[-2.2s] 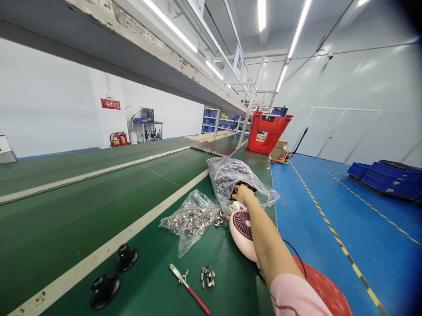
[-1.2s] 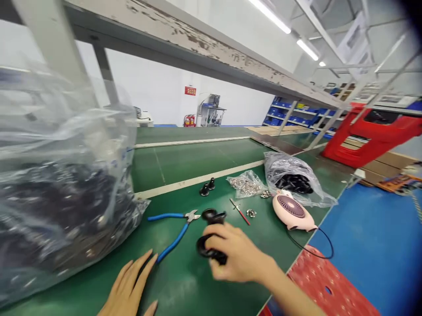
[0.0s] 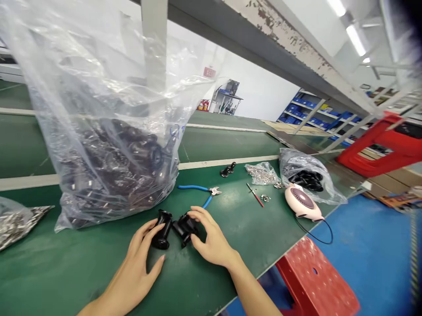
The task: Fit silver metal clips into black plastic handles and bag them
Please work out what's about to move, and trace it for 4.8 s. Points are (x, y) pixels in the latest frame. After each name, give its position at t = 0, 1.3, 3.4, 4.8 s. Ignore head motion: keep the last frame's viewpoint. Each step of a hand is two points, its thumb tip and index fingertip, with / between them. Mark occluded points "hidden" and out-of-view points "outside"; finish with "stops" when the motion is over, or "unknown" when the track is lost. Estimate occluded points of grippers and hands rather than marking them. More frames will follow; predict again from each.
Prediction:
black plastic handle: (191, 226) (191, 223) (169, 285) (169, 281)
red-handled metal tool: (255, 195) (255, 195) (240, 202) (216, 239)
silver metal clip: (253, 191) (253, 191) hidden (217, 239)
left hand: (159, 250)/(163, 226) (163, 250)/(165, 226) (182, 287)/(168, 294) (181, 283)/(165, 290)
right hand: (196, 237)/(189, 215) (201, 217)/(198, 187) (242, 198)/(242, 199) (219, 244)/(212, 236)

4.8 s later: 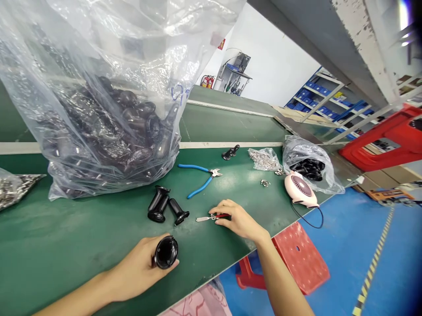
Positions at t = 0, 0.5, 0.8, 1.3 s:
red-handled metal tool: (214, 217) (209, 213) (223, 205) (205, 203)
silver metal clip: (214, 217) (207, 214) (220, 189) (182, 238)
right hand: (217, 222)/(210, 214) (205, 218)/(205, 209) (224, 191)/(220, 185) (178, 253)/(182, 231)

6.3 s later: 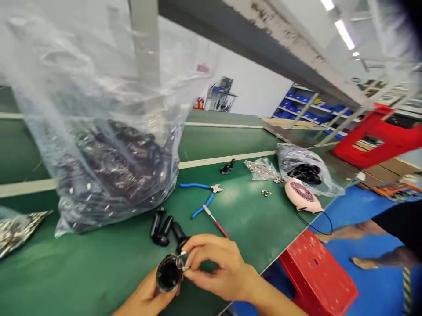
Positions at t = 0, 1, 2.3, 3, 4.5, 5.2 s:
black plastic handle: (169, 274) (170, 273) (159, 285) (164, 276) (160, 276) (182, 258)
black plastic handle: (179, 234) (179, 234) (179, 234) (179, 234) (203, 222) (216, 221)
silver metal clip: (183, 261) (180, 265) hidden hidden (162, 276) (181, 260)
left hand: (179, 284)/(182, 284) (153, 314)/(182, 263) (169, 281)/(169, 289) (165, 278)/(182, 263) (165, 279)/(176, 272) (182, 264)/(197, 246)
right hand: (187, 277)/(193, 276) (184, 272)/(189, 270) (169, 290)/(163, 275) (167, 283)/(157, 267) (204, 233)/(204, 220) (178, 279)/(177, 255)

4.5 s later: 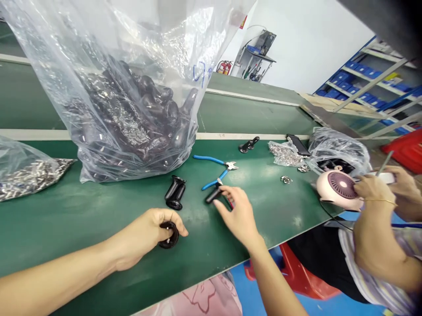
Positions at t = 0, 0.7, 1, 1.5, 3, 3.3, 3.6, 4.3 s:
black plastic handle: (168, 234) (190, 224) (192, 222) (187, 227) (185, 231) (185, 232) (186, 231) (184, 234)
black plastic handle: (214, 195) (227, 196) stops
silver metal clip: (170, 234) (190, 225) (192, 225) (187, 227) hidden hidden hidden hidden
left hand: (173, 238)/(184, 234) (191, 229)/(207, 216) (193, 224)/(207, 210) (185, 242)/(197, 208) (191, 236)/(202, 222) (191, 234)/(199, 215) (194, 233)/(202, 212) (192, 236)/(200, 216)
right hand: (215, 205)/(216, 193) (185, 241)/(186, 220) (187, 238)/(189, 216) (184, 246)/(185, 218) (186, 232)/(183, 230) (187, 232)/(186, 231) (188, 231)/(188, 230) (189, 236)/(185, 236)

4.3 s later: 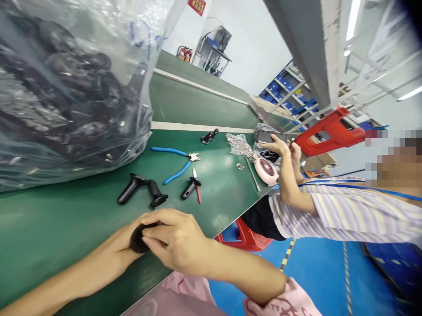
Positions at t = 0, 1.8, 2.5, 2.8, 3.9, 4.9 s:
black plastic handle: (141, 238) hidden hidden hidden (133, 236) (134, 234)
red-handled metal tool: (197, 186) (197, 186) (197, 186) (194, 183) (150, 239) (149, 244)
right hand: (145, 239)/(142, 240) (225, 195)/(225, 185) (226, 190)/(217, 186) (202, 202)/(194, 199) (157, 250)/(133, 263) (145, 242)/(126, 258)

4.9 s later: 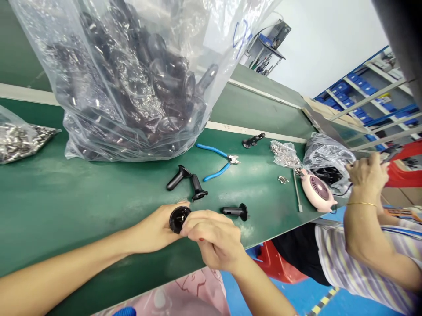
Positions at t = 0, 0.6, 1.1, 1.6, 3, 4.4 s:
red-handled metal tool: (193, 233) (186, 226) (191, 234) (221, 212) (212, 247) (235, 215)
right hand: (199, 233)/(186, 242) (198, 246)/(183, 255) (199, 235)/(186, 245) (210, 217)/(203, 207) (225, 260)/(208, 249) (255, 225)/(229, 221)

